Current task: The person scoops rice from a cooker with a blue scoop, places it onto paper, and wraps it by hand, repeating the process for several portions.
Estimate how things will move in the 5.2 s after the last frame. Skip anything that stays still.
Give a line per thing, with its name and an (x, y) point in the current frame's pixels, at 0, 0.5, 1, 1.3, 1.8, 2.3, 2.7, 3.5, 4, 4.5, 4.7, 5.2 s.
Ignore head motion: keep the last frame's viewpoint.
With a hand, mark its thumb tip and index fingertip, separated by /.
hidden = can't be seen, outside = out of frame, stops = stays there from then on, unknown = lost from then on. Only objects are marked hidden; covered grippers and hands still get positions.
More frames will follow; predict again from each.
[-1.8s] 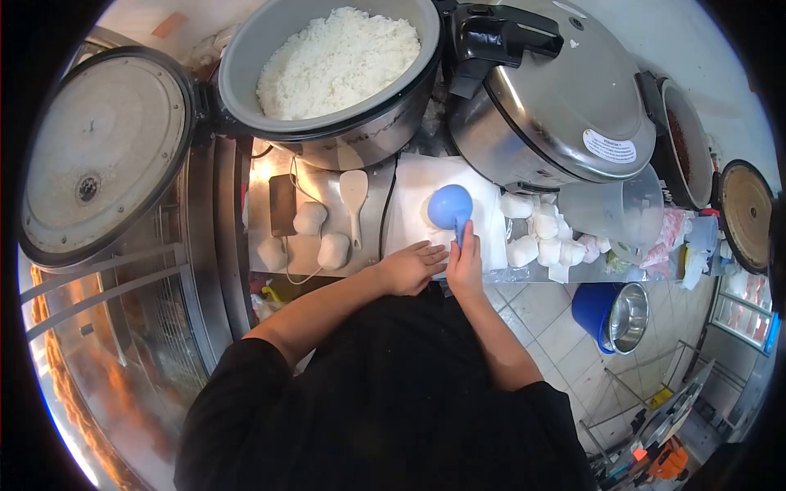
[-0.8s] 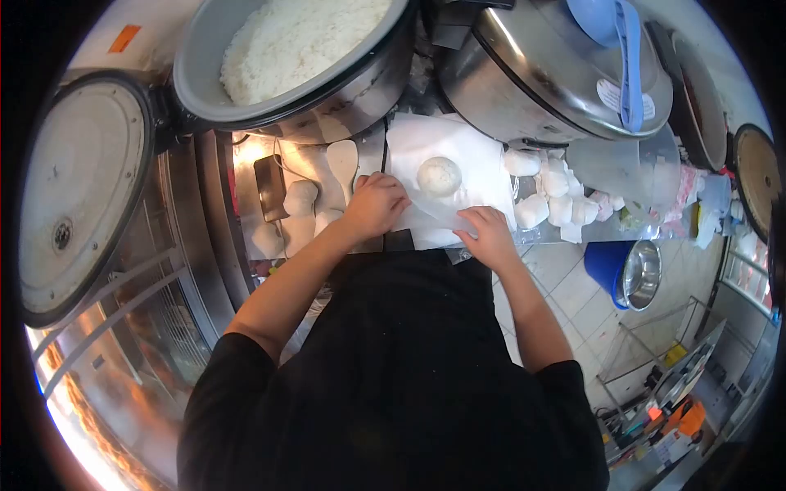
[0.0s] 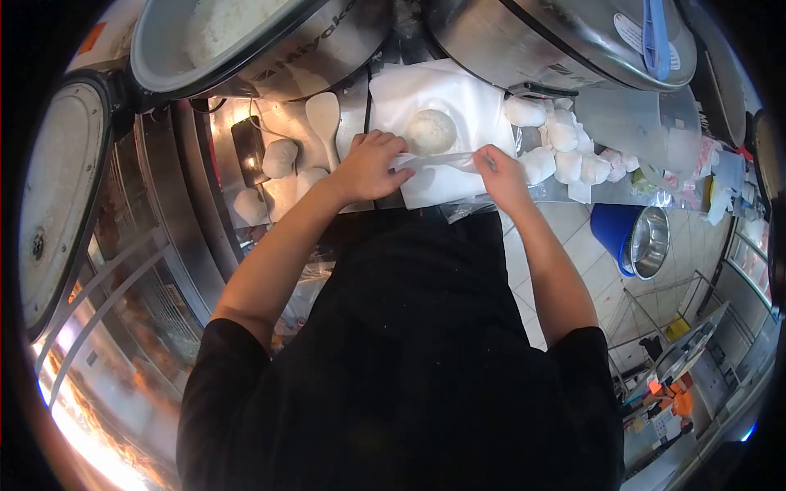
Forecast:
rice ball in white paper: (431, 131) (431, 131) (431, 131) (431, 131) (431, 131) (442, 161) (442, 160) (441, 162) (439, 168) (441, 158) (442, 157) (446, 163)
left hand: (406, 166)/(400, 152) (401, 186)/(395, 166) (403, 159)/(402, 157) (402, 163)/(400, 153) (410, 201)/(408, 197) (406, 159)/(396, 158) (421, 180)/(423, 150) (407, 134)/(409, 120) (411, 188)/(415, 175) (410, 157)/(404, 143) (411, 145)/(408, 133) (425, 175)/(424, 157)
right hand: (473, 158)/(477, 158) (465, 197)/(465, 181) (438, 184)/(458, 169) (456, 179)/(462, 172) (494, 193)/(487, 187) (471, 152)/(478, 149) (462, 166)/(453, 143) (472, 123)/(466, 116) (478, 175)/(472, 167) (465, 150)/(470, 136) (466, 150)/(467, 140) (466, 187)/(467, 157)

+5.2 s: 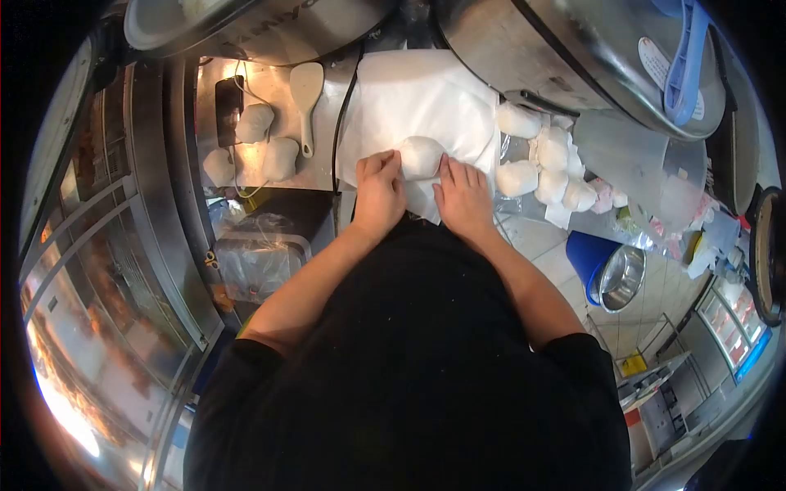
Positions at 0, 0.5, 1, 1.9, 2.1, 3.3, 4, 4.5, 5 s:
blue plastic scoop: (686, 49) (686, 49) (686, 49) hidden hidden outside outside outside outside
rice ball in white paper: (420, 157) (470, 155) (251, 149) hidden hidden hidden hidden hidden hidden
rice ball in white paper: hidden hidden hidden hidden hidden hidden (160, 18) outside (170, 11)
left hand: (395, 166)/(398, 147) (459, 154)/(423, 136) (338, 126)/(325, 98) (183, 94)/(174, 98) (196, 99)/(164, 79) (182, 114)/(178, 58) (169, 111)/(177, 58) (154, 111)/(178, 58) (159, 109)/(181, 58)
right hand: (438, 186)/(444, 156) (447, 188)/(452, 168) (346, 172)/(340, 120) unknown

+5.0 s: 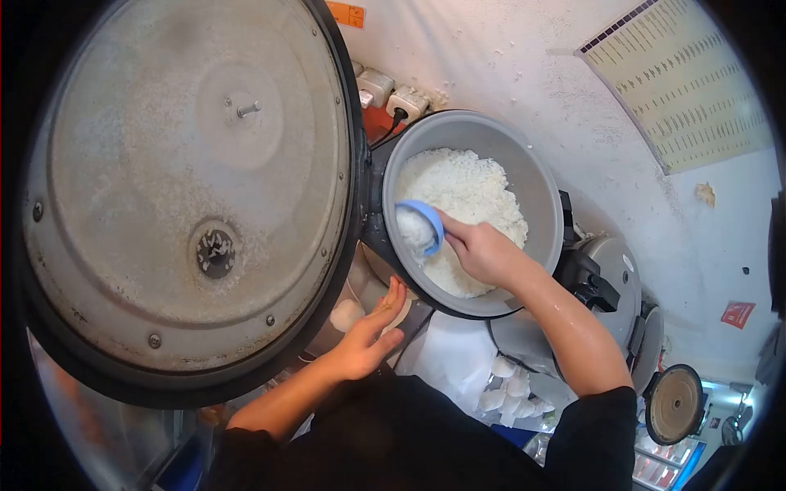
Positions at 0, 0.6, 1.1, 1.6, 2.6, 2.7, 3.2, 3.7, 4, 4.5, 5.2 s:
blue plastic scoop: (421, 227) (425, 211) (456, 271) (553, 365) (446, 365) (475, 373) (611, 345) stops
rice ball in white paper: (413, 230) (418, 216) (452, 286) (559, 361) (489, 391) (482, 393) (482, 393) (482, 393) (482, 393) (486, 404) (475, 402)
left hand: (401, 332)/(401, 284) (399, 331)/(403, 285) (404, 339)/(398, 306) (425, 350)/(426, 344) (417, 379)/(424, 371) (401, 379)/(411, 370) (411, 370)/(413, 367) (420, 379)/(427, 372) (409, 394)/(409, 388) (430, 366)/(427, 352) (441, 350)/(444, 348)
right hand: (453, 234)/(437, 207) (458, 215)/(442, 194) (506, 283)/(473, 254) (541, 380)/(528, 372) (448, 391)/(457, 372) (473, 400)/(491, 389) (547, 392)/(561, 389) (444, 406)/(448, 397) (456, 409)/(457, 405) (467, 378)/(474, 369) (479, 357)/(482, 351)

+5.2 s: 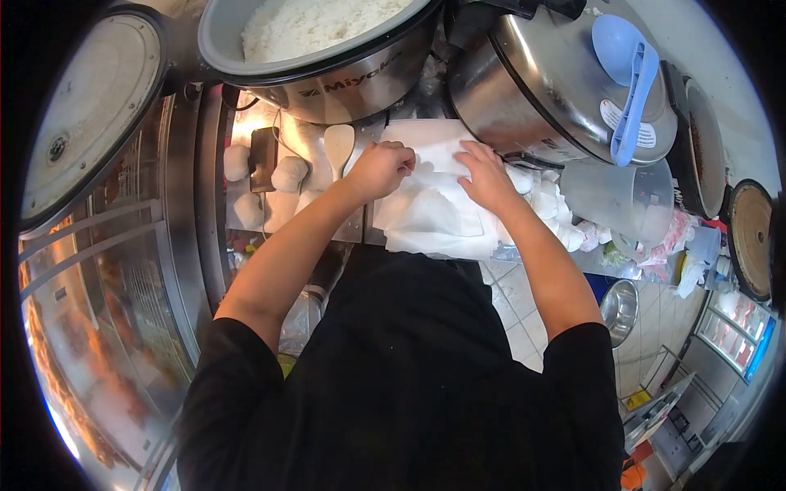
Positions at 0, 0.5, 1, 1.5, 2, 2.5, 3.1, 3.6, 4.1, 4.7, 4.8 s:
blue plastic scoop: (631, 71) (631, 71) (631, 71) (631, 71) (631, 71) (631, 71) outside outside (270, 50) (475, 66) (511, 155)
rice ball in white paper: (430, 209) (429, 213) (434, 210) (435, 212) (458, 208) (328, 208) (279, 202) stops
rice ball in white paper: hidden hidden hidden hidden hidden hidden hidden hidden (285, 66) (486, 69) (503, 154)
left hand: (403, 168)/(405, 165) (394, 229)/(401, 218) (407, 193)/(404, 187) (418, 218)/(417, 207) (462, 208)/(440, 199) (342, 211)/(319, 196) (278, 196)/(251, 181) (279, 135)/(251, 86) (274, 137)/(258, 91) (359, 177)/(369, 165) (383, 205)/(396, 191)
right hand: (464, 166)/(463, 156) (455, 231)/(452, 223) (454, 194)/(457, 194) (444, 238)/(452, 218) (456, 239)/(461, 218) (395, 230)/(391, 189) unknown

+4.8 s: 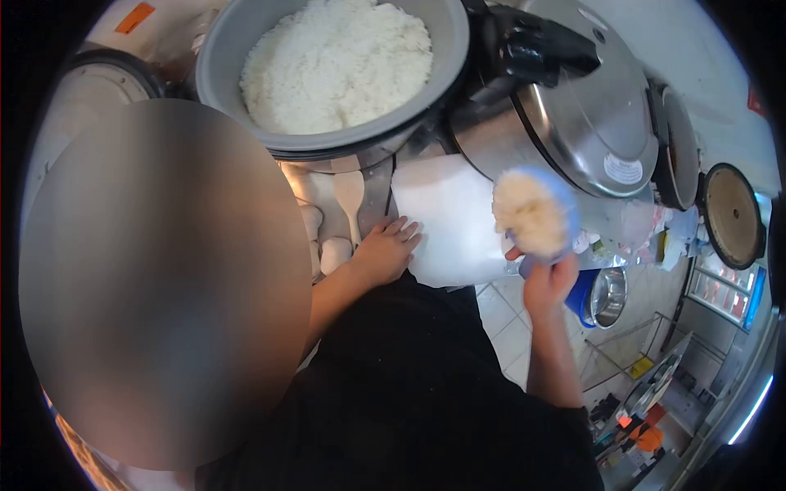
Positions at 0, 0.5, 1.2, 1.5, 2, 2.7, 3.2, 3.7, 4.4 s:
blue plastic scoop: (540, 221) (521, 232) (653, 205) stops
rice ball in white paper: (529, 214) (452, 229) (452, 229) (452, 229) (445, 236) (449, 235) (449, 239) (446, 235) (460, 241)
left hand: (406, 248)/(415, 233) (411, 260)/(413, 242) (433, 271)/(432, 264) (429, 271)/(431, 264) (427, 221)/(419, 212) (433, 203)/(444, 191) (420, 236)/(428, 232) (424, 229)/(427, 220) (458, 256)/(453, 230)
right hand: (533, 236)/(536, 214) (523, 258)/(543, 245) (476, 274)/(473, 245) (481, 263)/(482, 253) (467, 236)/(472, 229) (477, 218)/(475, 201) (465, 251)/(464, 247) (462, 243)/(466, 235) (449, 272)/(455, 255)

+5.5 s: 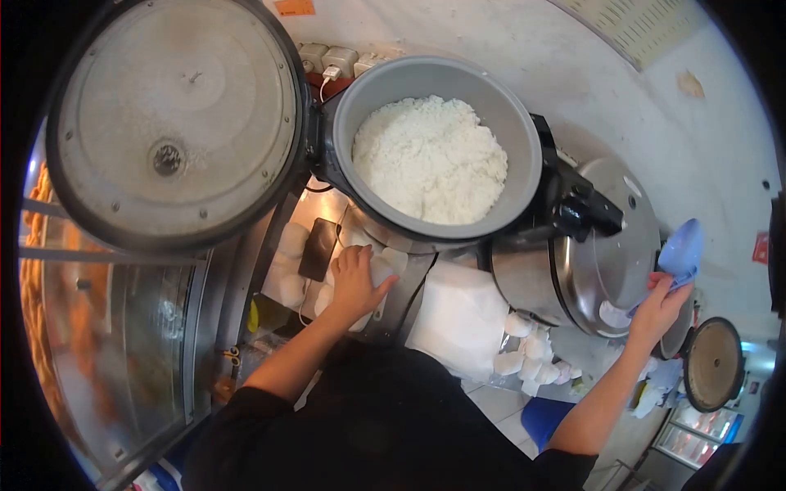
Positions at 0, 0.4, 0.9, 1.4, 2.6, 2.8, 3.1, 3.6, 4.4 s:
blue plastic scoop: (679, 255) (464, 114) (401, 209) (390, 157) (439, 198) (489, 179) (550, 287) (453, 333) (634, 291)
scooped mound of rice: hidden hidden (382, 190) (376, 150) (418, 191) (468, 166) (543, 279) (499, 311) (462, 335)
left hand: (387, 276)/(368, 245) (389, 273)/(360, 212) (393, 284)/(371, 221) (391, 272)/(367, 214) (373, 264)/(366, 213) (355, 260)/(357, 214) (406, 291)/(405, 288) (417, 344)/(428, 326) (422, 368)/(425, 362)
right hand: (659, 264)/(677, 253) (485, 117)/(479, 95) (429, 183)/(405, 169) (411, 154)/(395, 134) (459, 192)/(442, 180) (499, 198)/(483, 200) (553, 309)/(529, 308) (462, 358)/(475, 341) (476, 383)/(480, 372)

